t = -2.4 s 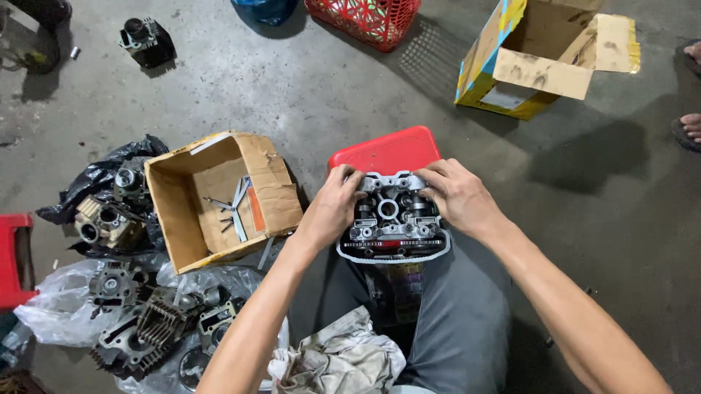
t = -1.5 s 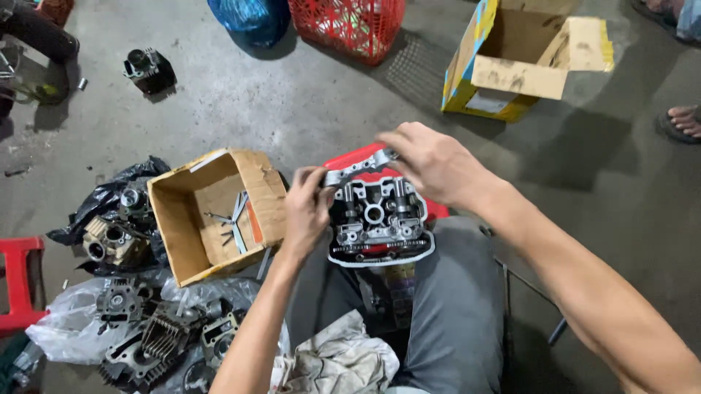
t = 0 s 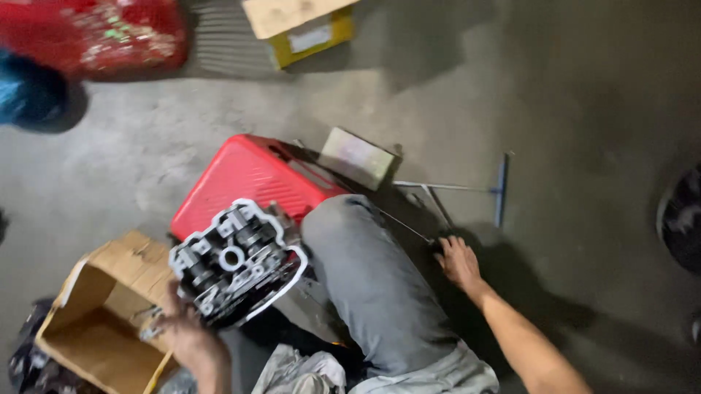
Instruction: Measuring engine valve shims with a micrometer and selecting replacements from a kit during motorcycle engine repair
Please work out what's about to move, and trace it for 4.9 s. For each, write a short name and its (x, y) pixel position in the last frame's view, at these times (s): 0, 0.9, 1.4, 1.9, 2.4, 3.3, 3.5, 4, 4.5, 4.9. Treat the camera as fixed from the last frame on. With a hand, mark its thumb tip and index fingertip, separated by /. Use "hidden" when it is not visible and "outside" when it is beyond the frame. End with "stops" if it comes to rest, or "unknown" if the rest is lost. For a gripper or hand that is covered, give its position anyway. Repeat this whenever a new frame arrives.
aluminium twin-cam cylinder head: (235, 266) (233, 254) (229, 254) (254, 255) (254, 255) (250, 246) (253, 246) (261, 243) (271, 240) (271, 240)
long flexible magnetic pickup tool: (403, 224) (421, 205) (326, 183) stops
long black-handled screwdriver: (440, 209) (440, 209) (442, 218) (481, 297) (435, 346) (422, 223) (420, 220) (417, 204) (243, 338) outside
left hand: (191, 312)/(178, 284) (196, 285)/(185, 266) (185, 287)/(179, 266) (382, 355)/(360, 308) (340, 383)/(337, 390) (190, 266)/(186, 242) (191, 266)/(186, 243) (200, 270)/(194, 246) outside/(219, 360) outside
right hand: (438, 256)/(441, 239) (463, 278)/(461, 259) (439, 235)/(452, 221) (485, 315)/(462, 290) (444, 349)/(419, 349) (381, 232)/(356, 231) (382, 229)/(360, 229) (399, 218)/(366, 211) (234, 355)/(230, 346) outside

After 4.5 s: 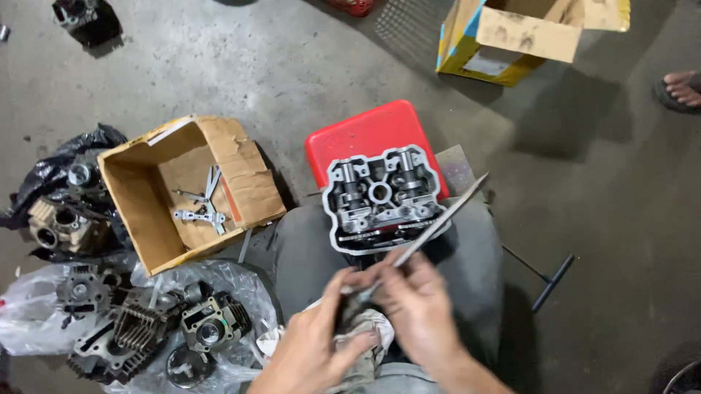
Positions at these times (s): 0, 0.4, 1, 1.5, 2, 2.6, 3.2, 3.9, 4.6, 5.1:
wide silver camshaft cap with bolts: (388, 216) (388, 216) (388, 216) (388, 216) (388, 216) (388, 216) (413, 212) (411, 211) (415, 214) (400, 223)
long black-handled screwdriver: (400, 263) (242, 303) (211, 285) (210, 274) (229, 280) (580, 244) (590, 199) (581, 193) (546, 258) hidden
left hand: (374, 341)/(351, 270) (222, 349)/(214, 318) (189, 321)/(182, 295) (183, 299)/(184, 280) (178, 332)/(189, 303) (401, 236)/(395, 201) (409, 228)/(413, 200) (414, 214)/(413, 207) (419, 220)/(417, 212) (361, 242)/(363, 220)
right hand: (389, 271)/(389, 263) (281, 293)/(270, 291) (389, 248)/(382, 260) (386, 251)/(379, 260) (379, 285)/(370, 293) (562, 245)/(548, 215) (526, 205)/(521, 197) (521, 195)/(518, 198) (538, 255)/(539, 251) (534, 268)/(545, 255)

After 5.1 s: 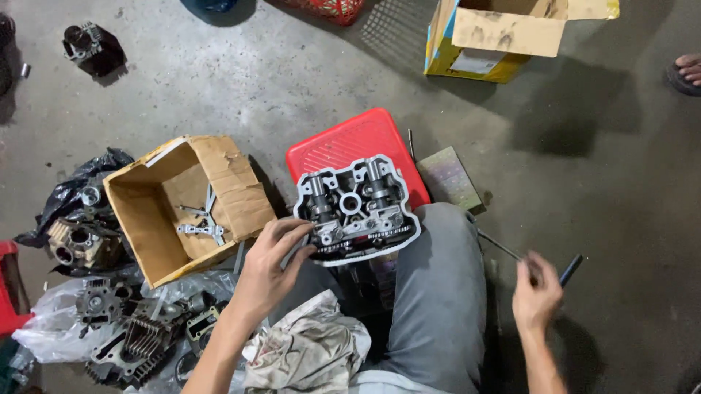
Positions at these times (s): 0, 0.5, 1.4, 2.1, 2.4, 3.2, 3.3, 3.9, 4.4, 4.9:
aluminium twin-cam cylinder head: (355, 212) (355, 212) (355, 212) (355, 212) (339, 209) (327, 213) (325, 213) (345, 211) stops
wide silver camshaft cap with bolts: (358, 228) (348, 221) (207, 210) (193, 241) stops
long flexible magnetic pickup tool: (414, 156) hidden hidden hidden hidden hidden hidden hidden hidden (488, 272)
steel camshaft with sprocket: (321, 205) (321, 205) (321, 205) (321, 205) (321, 205) (321, 205) (319, 179) (168, 234) (191, 220) (207, 250)
left hand: (312, 250)/(312, 227) (314, 238)/(313, 228) (196, 238)/(178, 217) (168, 253)/(140, 244) (318, 268)/(294, 238) (301, 215)/(283, 171) (298, 215)/(277, 173) (167, 249)/(142, 254) (186, 222)/(171, 211) (332, 179)/(345, 178)
right hand: (518, 268)/(531, 255) (363, 223)/(372, 219) (354, 235)/(340, 199) (436, 225)/(431, 206) (393, 236)/(395, 208) (347, 183)/(350, 170) (358, 172)/(358, 151) (573, 249)/(551, 250) (507, 342)/(512, 340) (483, 339)/(494, 331)

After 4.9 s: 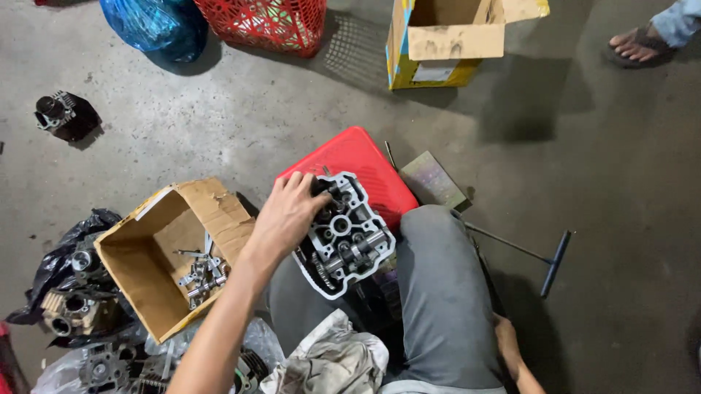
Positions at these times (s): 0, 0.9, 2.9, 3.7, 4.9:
long flexible magnetic pickup tool: (482, 268) (464, 302) (409, 315) (408, 229) (485, 264)
left hand: (313, 203)/(326, 200) (329, 206)/(339, 188) (333, 284)/(327, 270) (292, 320)/(262, 298) (310, 349)/(321, 345)
right hand: (488, 335)/(497, 325) (472, 330)/(471, 328) (467, 354)/(481, 372) (481, 291)/(453, 259) (501, 314)/(497, 298)

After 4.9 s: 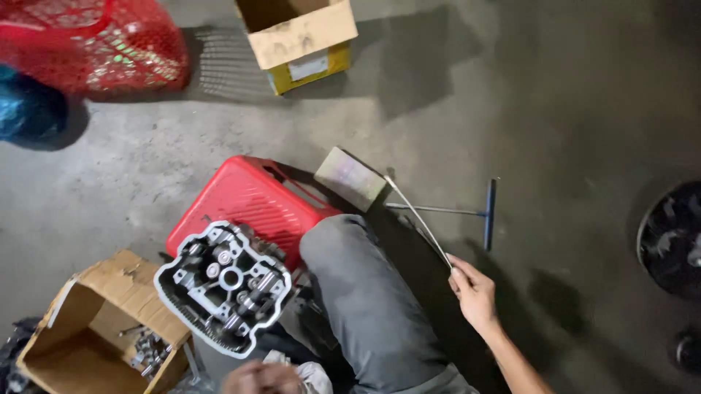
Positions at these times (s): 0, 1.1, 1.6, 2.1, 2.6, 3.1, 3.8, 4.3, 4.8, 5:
aluminium twin-cam cylinder head: (225, 287) (225, 287) (225, 287) (225, 287) (225, 287) (225, 287) (204, 242) (182, 245) (141, 216) (177, 275)
small round valve shim: hidden (283, 389) (279, 392) (292, 387) (301, 380) hidden hidden hidden hidden hidden
red plastic stool: (246, 208) (246, 208) (246, 208) (246, 208) (246, 208) (246, 208) (265, 186) (263, 194) (228, 179) (248, 204)
left hand: (268, 377)/(281, 367) (301, 388)/outside (289, 387)/outside (298, 382)/(304, 387) (309, 378)/(312, 379) (269, 354)/(178, 326) (262, 300)/(181, 281) (248, 282)/(183, 265) (238, 251)/(159, 237) (241, 294)/(225, 274)
right hand: (452, 277)/(446, 262) outside outside outside outside/(282, 393) (328, 299)/(325, 298) (315, 256)/(309, 251) (288, 257)/(285, 258) (258, 238)/(263, 236) (282, 302)/(279, 301)

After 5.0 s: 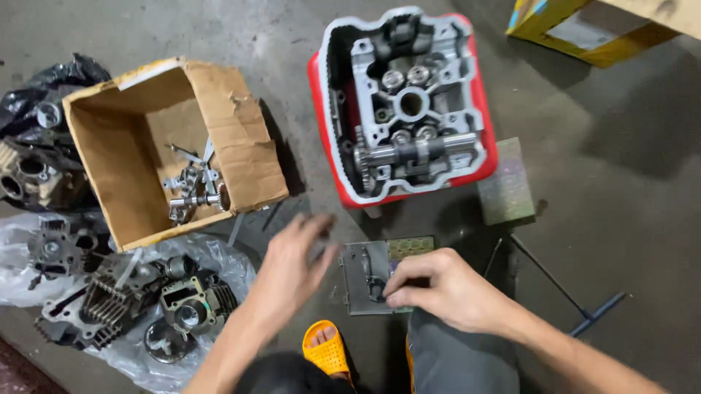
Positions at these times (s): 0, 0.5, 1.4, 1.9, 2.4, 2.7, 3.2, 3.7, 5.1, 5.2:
small round valve shim: hidden hidden hidden hidden hidden (337, 266) (356, 310) (360, 304) hidden hidden
micrometer: (371, 278) (371, 278) (406, 266) (407, 272) (390, 272) (369, 291) (335, 340) (335, 335) (355, 283) (364, 275)
left hand: (339, 253)/(336, 218) (355, 267)/(366, 263) (356, 255)/(361, 248) (363, 233)/(358, 233) (342, 238)/(342, 234) (330, 269)/(327, 264) (346, 312)/(340, 293) (353, 306)/(349, 280) (373, 280)/(374, 272) (363, 263)/(366, 257)
right hand: (390, 302)/(388, 299) (374, 262)/(363, 259) (407, 282)/(406, 264) (422, 263)/(406, 240) (392, 252)/(384, 242) (370, 276)/(361, 253) (353, 314)/(327, 294) (349, 307)/(325, 291) (350, 262)/(345, 264) (362, 255)/(356, 254)

